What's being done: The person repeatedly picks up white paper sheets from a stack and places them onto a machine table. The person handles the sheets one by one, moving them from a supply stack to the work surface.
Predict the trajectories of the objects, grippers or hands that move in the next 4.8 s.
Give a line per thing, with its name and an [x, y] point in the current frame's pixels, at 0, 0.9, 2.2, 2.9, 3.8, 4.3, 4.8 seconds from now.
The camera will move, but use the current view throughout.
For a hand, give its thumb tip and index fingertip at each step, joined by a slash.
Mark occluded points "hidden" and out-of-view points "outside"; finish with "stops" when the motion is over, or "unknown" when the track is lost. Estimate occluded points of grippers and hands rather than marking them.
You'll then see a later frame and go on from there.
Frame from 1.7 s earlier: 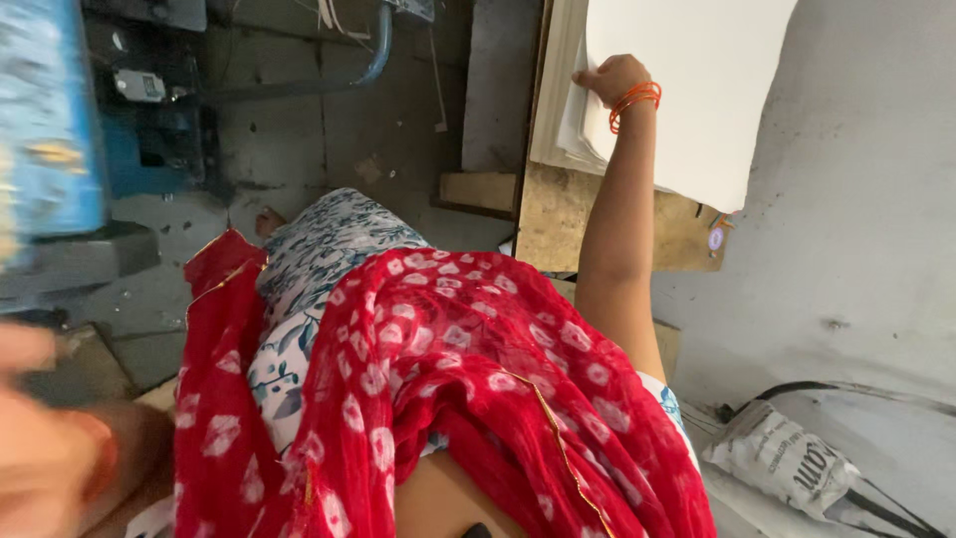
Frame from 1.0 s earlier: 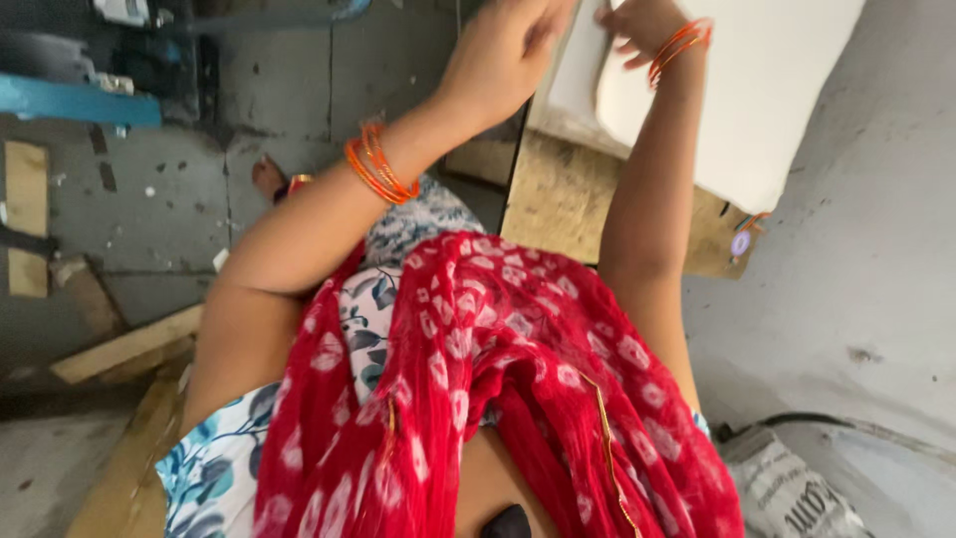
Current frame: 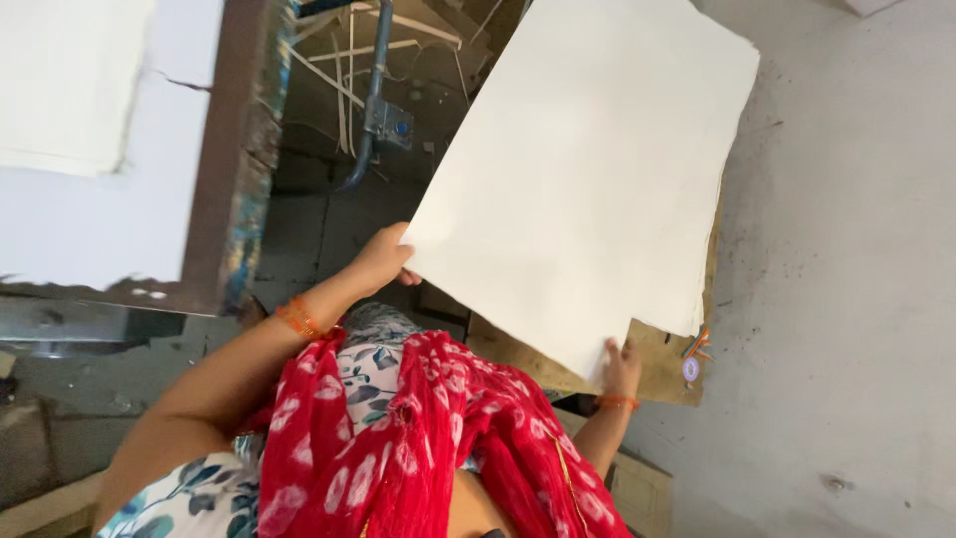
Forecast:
white paper sheet: [560, 179] outside hidden hidden outside stops
white paper sheet: [699, 194] [699, 194] [656, 220] [653, 182] outside outside outside
left hand: [416, 244]/[434, 231] outside [1, 74]/outside [543, 222]/[547, 208] [100, 42]/outside outside outside
right hand: [609, 333]/[622, 328] [289, 90]/[288, 78] [536, 188]/[550, 200] [523, 179]/[545, 186] [535, 206]/[550, 178] [316, 34]/[312, 8] [193, 53]/[215, 26]

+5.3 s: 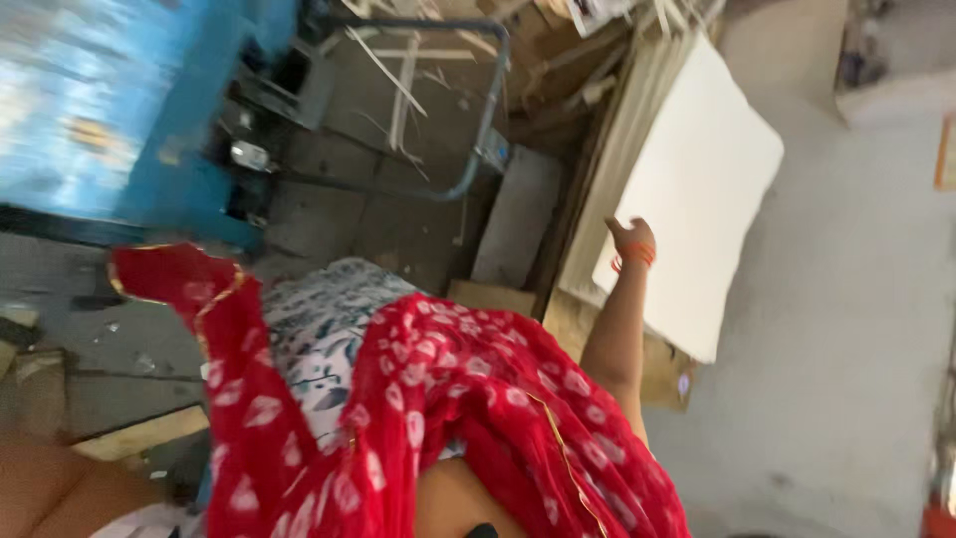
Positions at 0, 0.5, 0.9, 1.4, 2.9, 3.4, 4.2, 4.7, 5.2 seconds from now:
white paper sheet: [695, 194] [686, 238] [697, 245] [701, 226] outside hidden hidden hidden outside
white paper sheet: hidden hidden hidden hidden [645, 201] [707, 170] [690, 197] [689, 200] [601, 136]
right hand: [602, 214]/[631, 218] [604, 229]/[608, 233] [613, 227]/[613, 234] [636, 243]/[639, 242] [403, 143]/[400, 125] [609, 206]/[635, 214] [583, 197]/[598, 203] [570, 197]/[592, 198] [612, 290]/[612, 283]

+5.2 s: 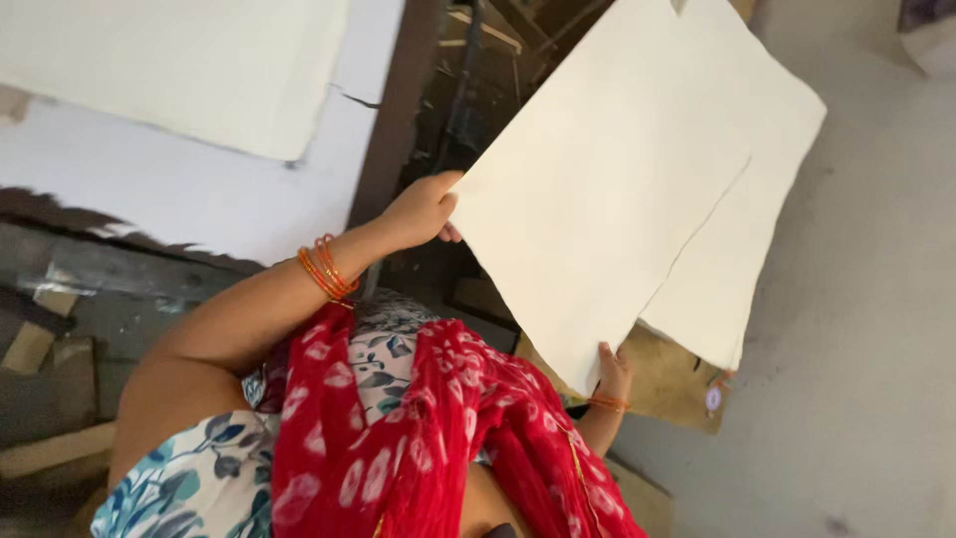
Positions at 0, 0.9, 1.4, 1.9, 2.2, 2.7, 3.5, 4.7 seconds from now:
white paper sheet: [590, 187] outside outside outside outside outside outside hidden
white paper sheet: [739, 224] [739, 224] [727, 204] [701, 254] [710, 258] [720, 222] [604, 60] hidden
left hand: [451, 199]/[472, 190] [103, 36]/[87, 41] unknown
right hand: [607, 337]/[610, 329] [442, 98]/[450, 83] [612, 211]/[641, 224] [617, 226]/[626, 245] [618, 226]/[624, 242] [641, 233]/[640, 240] [625, 256]/[634, 233] [597, 154]/[625, 156]

